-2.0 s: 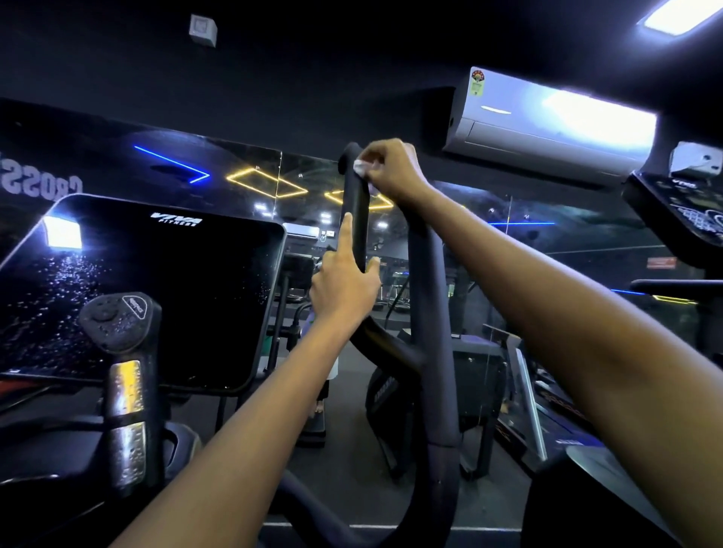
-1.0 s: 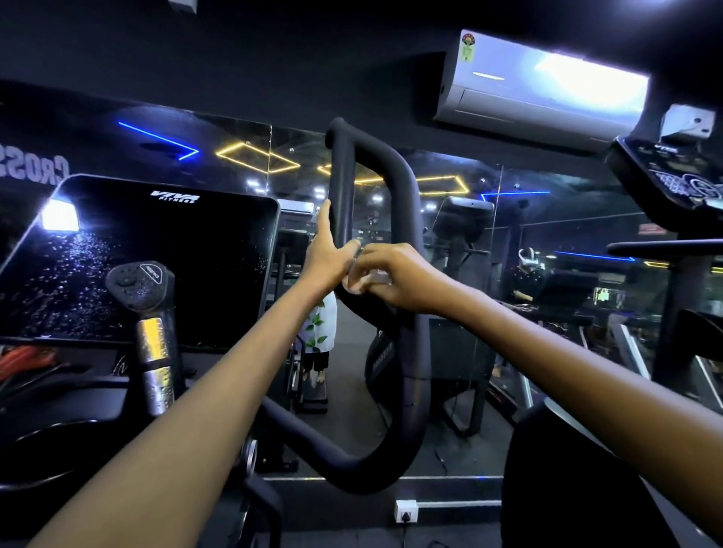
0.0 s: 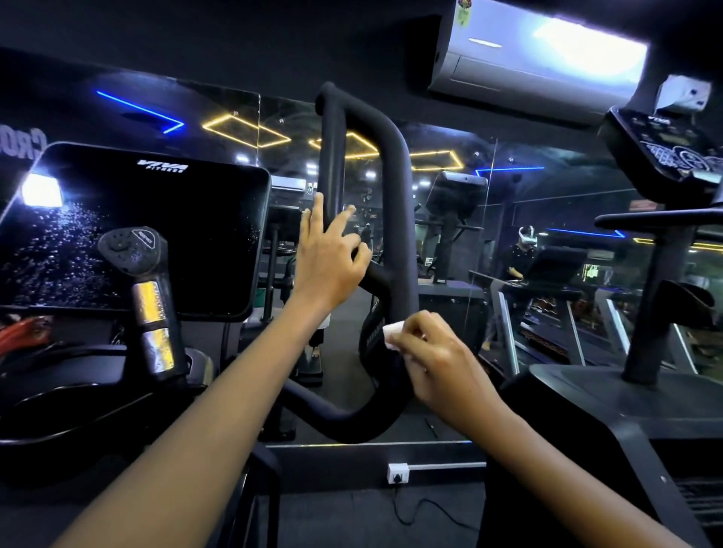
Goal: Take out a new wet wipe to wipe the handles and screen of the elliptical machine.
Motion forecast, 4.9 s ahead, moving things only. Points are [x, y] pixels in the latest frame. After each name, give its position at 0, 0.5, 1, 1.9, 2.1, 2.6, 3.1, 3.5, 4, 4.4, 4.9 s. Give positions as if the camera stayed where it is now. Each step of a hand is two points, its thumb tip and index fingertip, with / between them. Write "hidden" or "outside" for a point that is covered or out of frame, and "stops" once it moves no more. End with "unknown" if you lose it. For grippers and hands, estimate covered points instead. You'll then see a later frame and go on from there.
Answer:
white wet wipe: [393, 333] [396, 256] [400, 235] [328, 95] [340, 90] [371, 112] [396, 179] [391, 256] [320, 218] [323, 136] [313, 185]
left hand: [365, 244]/[359, 252] [362, 239]/[350, 264] [363, 220]/[333, 176] [351, 209]/[329, 157] [348, 210]/[328, 157] [346, 206]/[326, 158] [345, 212]/[328, 160] [343, 210]/[328, 160] [240, 251]/[209, 203] [180, 293]/[155, 235] [176, 297]/[156, 236]
right hand: [406, 351]/[390, 348] [407, 268]/[395, 261] [406, 241]/[396, 232] [335, 96]/[329, 94] [342, 90]/[338, 92] [379, 112]/[373, 114] [406, 182]/[397, 180] [408, 261]/[393, 263] [332, 227]/[323, 226] [326, 132]/[318, 134] [325, 180]/[315, 186]

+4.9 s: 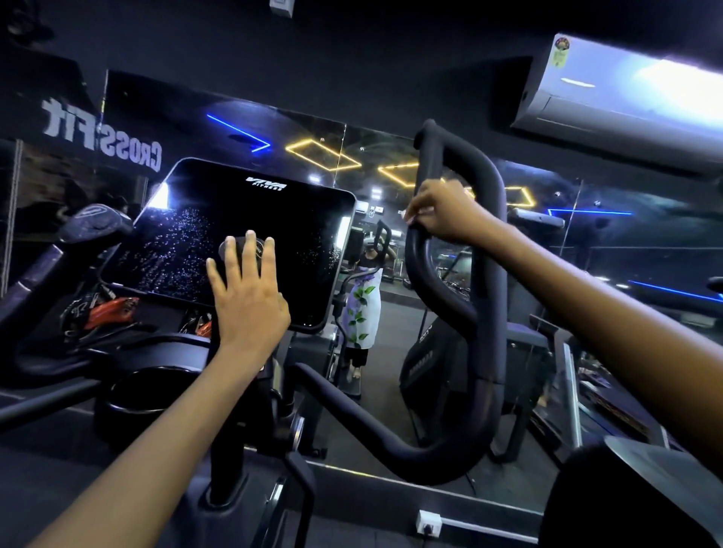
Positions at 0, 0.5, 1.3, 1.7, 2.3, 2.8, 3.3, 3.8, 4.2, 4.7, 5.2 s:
white wet wipe: [407, 215] [434, 316] [235, 263] [234, 245] [262, 291] [273, 319] [254, 419] [232, 365] [228, 251] [247, 263] [195, 235]
left hand: [269, 304]/[262, 246] [271, 302]/[264, 236] [127, 271]/[91, 212] [142, 265]/[119, 209] [145, 269]/[119, 213] [143, 274]/[120, 216] [140, 274]/[121, 216] [140, 272]/[124, 215] [137, 270]/[122, 213] [140, 273]/[122, 213] [123, 278]/[88, 207]
right hand: [420, 212]/[408, 216] [452, 325]/[439, 329] [246, 268]/[238, 267] [243, 249]/[233, 250] [269, 299]/[261, 297] [274, 325]/[270, 322] [259, 423]/[246, 412] [243, 369]/[237, 367] [230, 253]/[226, 254] [256, 267]/[248, 263] [204, 237]/[199, 232]

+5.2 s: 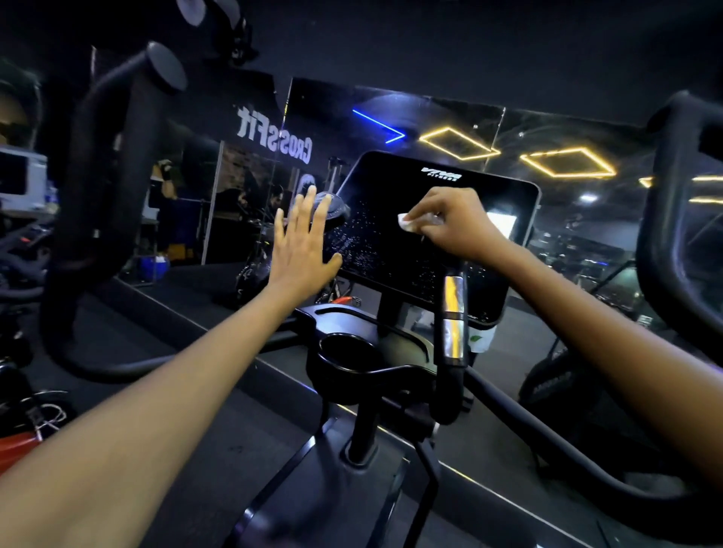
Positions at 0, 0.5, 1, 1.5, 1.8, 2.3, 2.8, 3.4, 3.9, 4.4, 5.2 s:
white wet wipe: [407, 221] [335, 205] [253, 270] [319, 206] [307, 204] [310, 196] [324, 216] [320, 203] [311, 199] [337, 257] [101, 410]
left hand: [338, 254]/[324, 194] [269, 299]/[247, 270] [257, 307]/[256, 288] [293, 281]/[267, 236] [302, 274]/[276, 226] [318, 279]/[289, 221] [318, 286]/[290, 223] [314, 288]/[289, 225] [311, 289]/[289, 224] [305, 298]/[282, 232] [33, 445]/outside
right hand: [415, 224]/[410, 219] [345, 212]/[337, 209] [274, 290]/[269, 280] [337, 220]/[329, 214] [324, 205]/[319, 211] [323, 189]/[313, 190] [334, 222]/[329, 222] [330, 222]/[325, 220] [325, 207]/[321, 207] [338, 240]/[337, 248] [97, 386]/[98, 394]

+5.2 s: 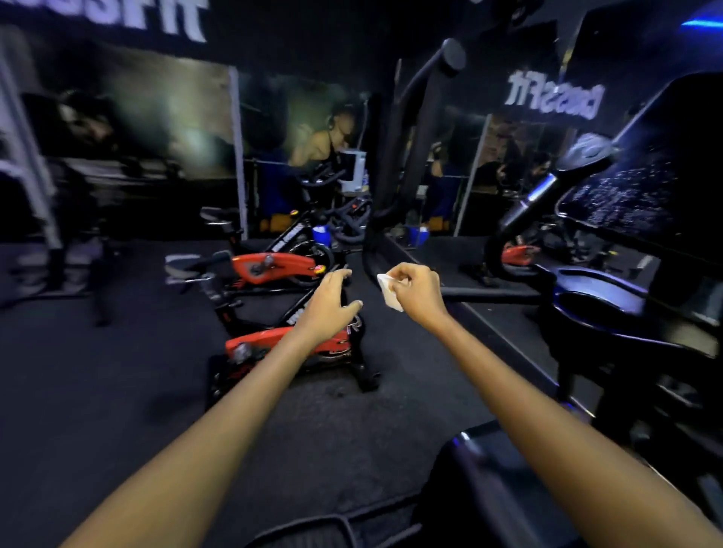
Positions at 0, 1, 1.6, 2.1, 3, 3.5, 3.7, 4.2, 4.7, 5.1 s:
white wet wipe: [390, 292] outside hidden hidden outside outside outside [100, 301] [222, 271] [309, 245]
left hand: [361, 300]/[351, 269] outside unknown
right hand: [390, 276]/[389, 283] outside unknown

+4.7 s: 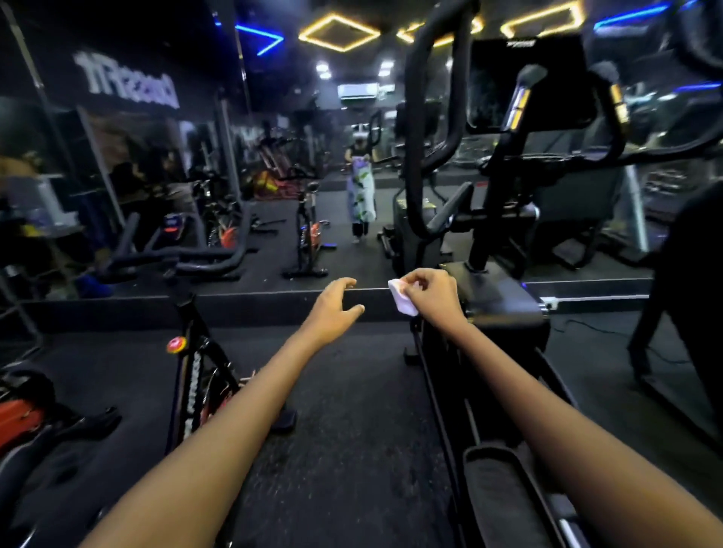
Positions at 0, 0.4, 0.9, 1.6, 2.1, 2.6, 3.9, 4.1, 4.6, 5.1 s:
white wet wipe: [402, 296] [435, 205] [444, 158] [457, 93] [466, 11] [431, 14] [413, 62] [409, 99] [411, 106] [410, 165]
left hand: [362, 304]/[356, 279] [408, 225]/[403, 206] [414, 153]/[402, 137] [432, 68]/[415, 38] [429, 71]/[414, 39] [429, 71]/[413, 41] [428, 126]/[409, 100] [425, 133]/[409, 109] [402, 133]/[408, 119] [415, 117]/[406, 97]
right hand: [399, 281]/[401, 286] [434, 191]/[435, 196] [431, 150]/[430, 153] [468, 105]/[460, 101] [473, 16]/[469, 11] [439, 17]/[432, 13] [415, 57]/[416, 61] [420, 101]/[413, 100] [419, 107]/[415, 104] [416, 164]/[413, 162]

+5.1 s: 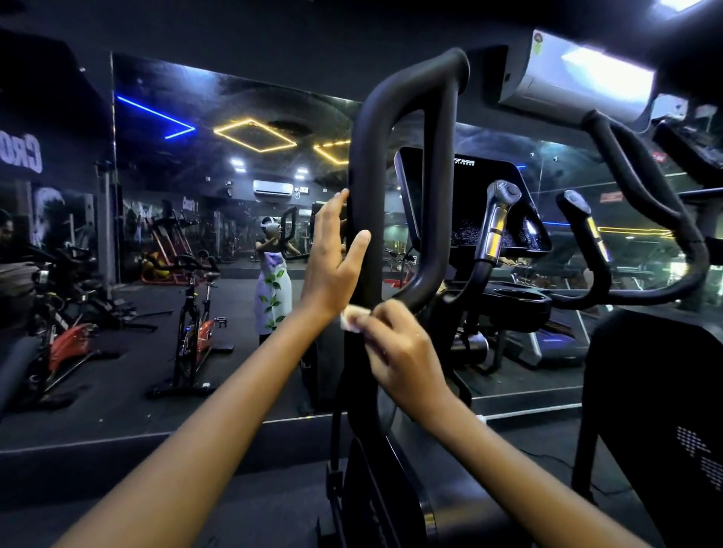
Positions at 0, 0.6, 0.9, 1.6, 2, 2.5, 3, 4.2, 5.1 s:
white wet wipe: [354, 318] [427, 277] [421, 267] [438, 238] [442, 198] [439, 131] [441, 66] [511, 394] hidden
left hand: [365, 229]/[346, 193] [387, 240]/[364, 186] [387, 245]/[389, 205] [388, 233]/[379, 172] [410, 215]/[389, 153] [386, 193]/[359, 146] [387, 194]/[359, 147] [436, 413]/[417, 338] unknown
right hand: [368, 319]/[359, 312] [444, 294]/[429, 274] [439, 278]/[423, 266] [459, 253]/[448, 248] [462, 212]/[450, 207] [457, 145]/[446, 136] [454, 68]/[437, 68] [522, 401]/[517, 389] unknown

